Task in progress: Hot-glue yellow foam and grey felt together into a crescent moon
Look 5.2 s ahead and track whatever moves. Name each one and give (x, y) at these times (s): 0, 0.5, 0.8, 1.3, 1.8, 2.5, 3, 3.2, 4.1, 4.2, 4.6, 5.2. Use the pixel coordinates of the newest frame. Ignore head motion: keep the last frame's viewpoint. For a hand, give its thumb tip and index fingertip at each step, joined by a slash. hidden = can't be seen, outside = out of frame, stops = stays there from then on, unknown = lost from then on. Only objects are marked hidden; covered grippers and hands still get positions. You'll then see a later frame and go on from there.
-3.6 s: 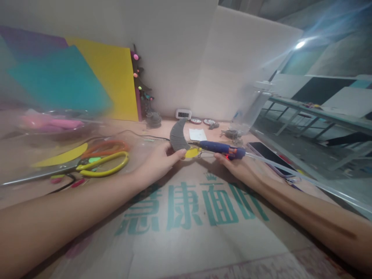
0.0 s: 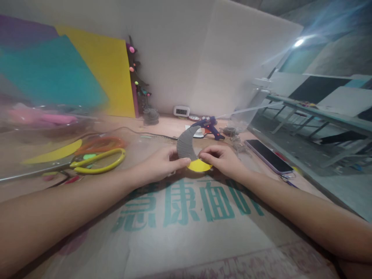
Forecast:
blue hot glue gun: (207, 125) (207, 125) (207, 125) (207, 125) (207, 125) (207, 125) (206, 125) (205, 125) (217, 152) (218, 153) (212, 159) (211, 160)
grey and yellow crescent moon: (186, 150) (183, 145) (186, 144) (185, 150) (186, 145) (188, 148) (187, 149) (188, 149) (184, 144) (183, 143) stops
left hand: (194, 160)/(186, 167) (190, 154)/(184, 161) (192, 152)/(189, 153) (186, 150)/(181, 157) (182, 142)/(178, 152) (185, 147)/(176, 159) (185, 148)/(177, 160) (186, 147)/(177, 159) (184, 145)/(177, 156) (182, 142)/(176, 155) stops
right hand: (199, 156)/(199, 160) (206, 149)/(208, 157) (203, 157)/(207, 163) (196, 181)/(199, 175) (199, 158)/(197, 161) (217, 133)/(219, 131) (207, 132)/(208, 127) (203, 132)/(207, 130) (209, 159)/(211, 158) (211, 158)/(212, 158) (205, 164)/(209, 164) (205, 165)/(211, 166)

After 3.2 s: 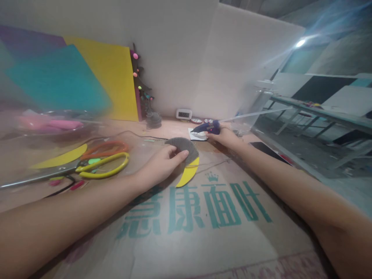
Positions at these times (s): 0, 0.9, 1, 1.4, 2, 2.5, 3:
blue hot glue gun: (208, 128) (222, 157) (223, 158) (216, 165) stops
grey and yellow crescent moon: (191, 153) (187, 148) (187, 147) stops
left hand: (189, 151)/(181, 163) (188, 149)/(181, 161) (185, 147)/(180, 159) stops
right hand: (206, 135)/(210, 132) (213, 163)/(216, 162) (216, 163)/(217, 162) (210, 169)/(213, 168) (209, 170)/(216, 170) stops

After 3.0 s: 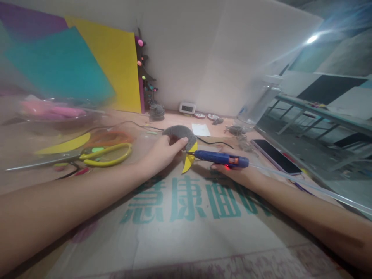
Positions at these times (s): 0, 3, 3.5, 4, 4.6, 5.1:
blue hot glue gun: (221, 159) (227, 150) (228, 149) (236, 131) (214, 122) (215, 123)
right hand: (211, 164)/(218, 165) (216, 155)/(220, 156) (218, 153)/(224, 157) (229, 135)/(227, 149) (212, 125)/(214, 128) (222, 131)/(223, 125)

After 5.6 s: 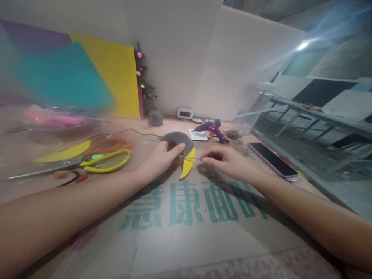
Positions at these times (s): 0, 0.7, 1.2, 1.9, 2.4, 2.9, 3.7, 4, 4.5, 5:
grey and yellow crescent moon: (190, 150) (192, 154) (195, 157) (197, 158) (197, 161) (196, 156) (195, 153) stops
right hand: (202, 160)/(200, 159) (203, 154)/(204, 157) (203, 155)/(203, 158) (205, 154)/(200, 155) (200, 160)/(204, 167) (202, 157)/(206, 166) (202, 155)/(204, 163) stops

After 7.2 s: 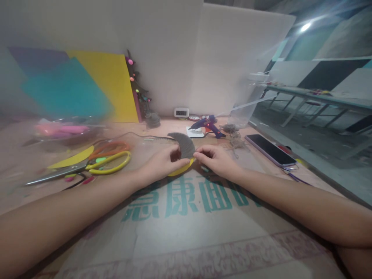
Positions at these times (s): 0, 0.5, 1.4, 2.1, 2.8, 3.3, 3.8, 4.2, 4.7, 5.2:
left hand: (191, 160)/(189, 159) (188, 156)/(188, 158) (185, 149)/(179, 162) (187, 154)/(180, 162) (186, 154)/(181, 162) (188, 155)/(183, 160) (184, 146)/(178, 157) stops

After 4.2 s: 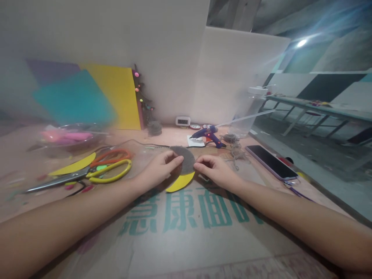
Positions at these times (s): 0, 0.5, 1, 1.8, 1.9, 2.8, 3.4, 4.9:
grey and yellow crescent moon: (188, 164) (188, 164) (187, 164) (186, 163) (187, 164) (189, 159) (188, 158) (170, 145)
left hand: (184, 157)/(178, 166) (184, 157)/(177, 166) (183, 156)/(176, 166) (182, 156)/(176, 166) (182, 156)/(176, 166) (187, 161)/(181, 167) (188, 165)/(182, 171) (174, 148)/(173, 154)
right hand: (193, 166)/(195, 171) (193, 166)/(195, 171) (192, 166)/(195, 171) (195, 161)/(193, 166) (193, 164)/(192, 167) (193, 166)/(195, 170) (194, 165)/(194, 167) (242, 156)/(240, 160)

